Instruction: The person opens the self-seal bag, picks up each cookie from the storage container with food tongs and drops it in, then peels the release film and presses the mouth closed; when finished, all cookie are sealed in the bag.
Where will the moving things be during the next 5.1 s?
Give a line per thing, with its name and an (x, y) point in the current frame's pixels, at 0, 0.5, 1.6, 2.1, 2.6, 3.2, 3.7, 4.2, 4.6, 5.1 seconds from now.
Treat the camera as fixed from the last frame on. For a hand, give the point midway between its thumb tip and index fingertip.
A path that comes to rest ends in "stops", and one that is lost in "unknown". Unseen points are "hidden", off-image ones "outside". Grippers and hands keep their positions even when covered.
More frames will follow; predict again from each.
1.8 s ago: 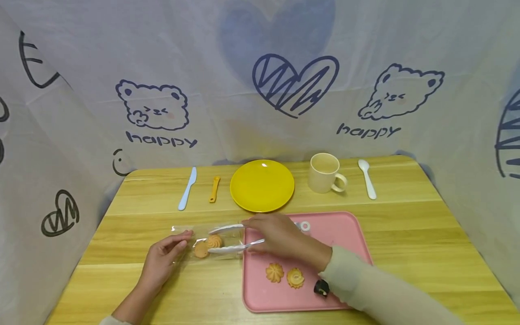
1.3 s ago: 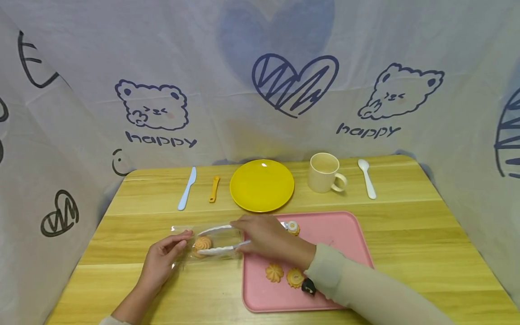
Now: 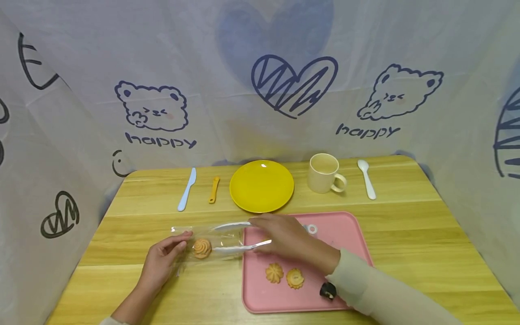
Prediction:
white food tongs: (254, 236) (273, 236) (314, 256) (334, 272) (337, 274) (337, 273) (336, 272) (330, 259) (317, 247) (289, 233)
round rosette cookie: (295, 278) (295, 278) (295, 278) (295, 278) (295, 278) (295, 277) (294, 275) (289, 263) (277, 252) (252, 239)
right hand: (249, 232) (266, 232) (303, 251) (320, 266) (323, 268) (323, 267) (322, 266) (317, 254) (305, 242) (280, 229)

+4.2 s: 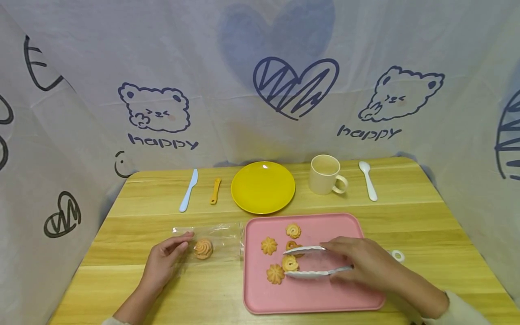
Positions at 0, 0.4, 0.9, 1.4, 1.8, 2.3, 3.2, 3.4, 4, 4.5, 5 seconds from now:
white food tongs: (331, 260) (319, 248) (290, 234) (267, 231) (250, 235) (243, 238) (251, 237) (259, 237) (282, 239) (306, 245) (328, 253)
round rosette cookie: (290, 264) (278, 253) (254, 239) (233, 239) (217, 243) (210, 245) stops
right hand: (319, 255) (306, 243) (281, 230) (259, 229) (244, 232) (238, 235) (247, 233) (254, 233) (275, 234) (297, 240) (314, 247)

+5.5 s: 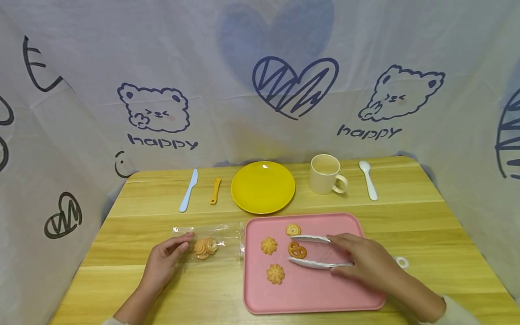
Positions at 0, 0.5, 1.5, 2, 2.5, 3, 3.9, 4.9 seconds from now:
white food tongs: (336, 253) (335, 253) (340, 252) (339, 249) (317, 242) (283, 233) (251, 237) (271, 236)
pretzel-shaped cookie: (297, 250) (298, 249) (302, 248) (300, 246) (280, 241) (250, 236) (223, 239) (225, 243)
right hand: (323, 248) (323, 247) (326, 248) (325, 245) (304, 238) (272, 230) (246, 233) (262, 232)

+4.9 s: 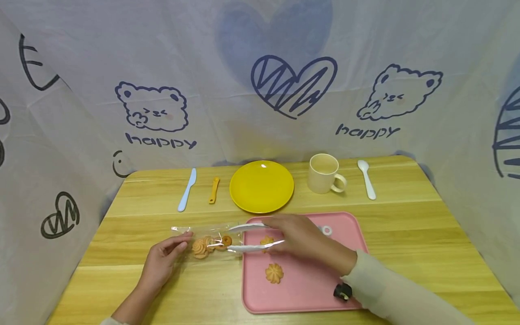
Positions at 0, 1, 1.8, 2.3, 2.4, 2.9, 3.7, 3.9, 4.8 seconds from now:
white food tongs: (270, 236) (313, 233) (331, 231) (330, 231) (330, 231) (330, 231) (301, 227) (285, 229) (250, 236)
round rosette cookie: (292, 230) (292, 230) (292, 230) (292, 230) (292, 230) (292, 230) (264, 230) (249, 234) (217, 241)
right hand: (261, 232) (302, 230) (317, 227) (318, 228) (318, 228) (317, 227) (290, 225) (277, 226) (246, 232)

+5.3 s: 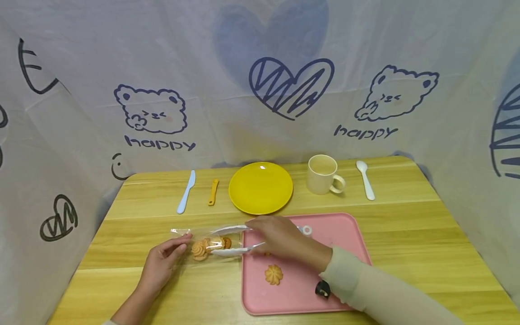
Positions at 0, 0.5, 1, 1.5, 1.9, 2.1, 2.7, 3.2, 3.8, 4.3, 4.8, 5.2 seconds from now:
white food tongs: (251, 238) (264, 238) (282, 241) (298, 244) (303, 245) (303, 245) (302, 244) (302, 242) (281, 234) (254, 234) (247, 237) (249, 237)
flower-shaped cookie: (266, 246) (266, 246) (266, 246) (266, 246) (266, 246) (266, 246) (267, 245) (266, 243) (247, 237) (224, 240) (214, 242) (215, 242)
right hand: (247, 234) (256, 234) (275, 235) (289, 240) (294, 240) (294, 240) (294, 239) (292, 237) (273, 230) (251, 231) (242, 233) (244, 233)

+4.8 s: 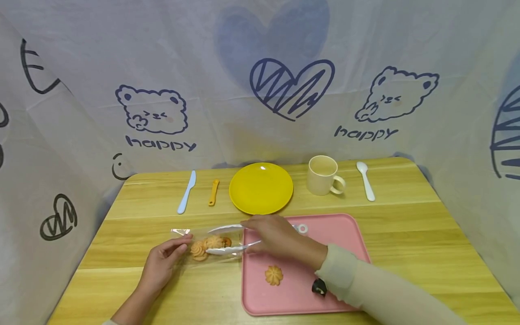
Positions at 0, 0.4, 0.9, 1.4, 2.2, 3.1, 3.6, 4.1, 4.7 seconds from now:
white food tongs: (247, 237) (249, 237) (259, 237) (279, 245) (306, 265) (311, 270) (311, 269) (304, 254) (273, 235)
flower-shaped cookie: (274, 275) (274, 275) (274, 275) (274, 275) (274, 275) (274, 274) (274, 272) (266, 258) (239, 239)
right hand: (242, 234) (244, 234) (253, 233) (273, 240) (296, 259) (301, 264) (301, 263) (293, 250) (265, 232)

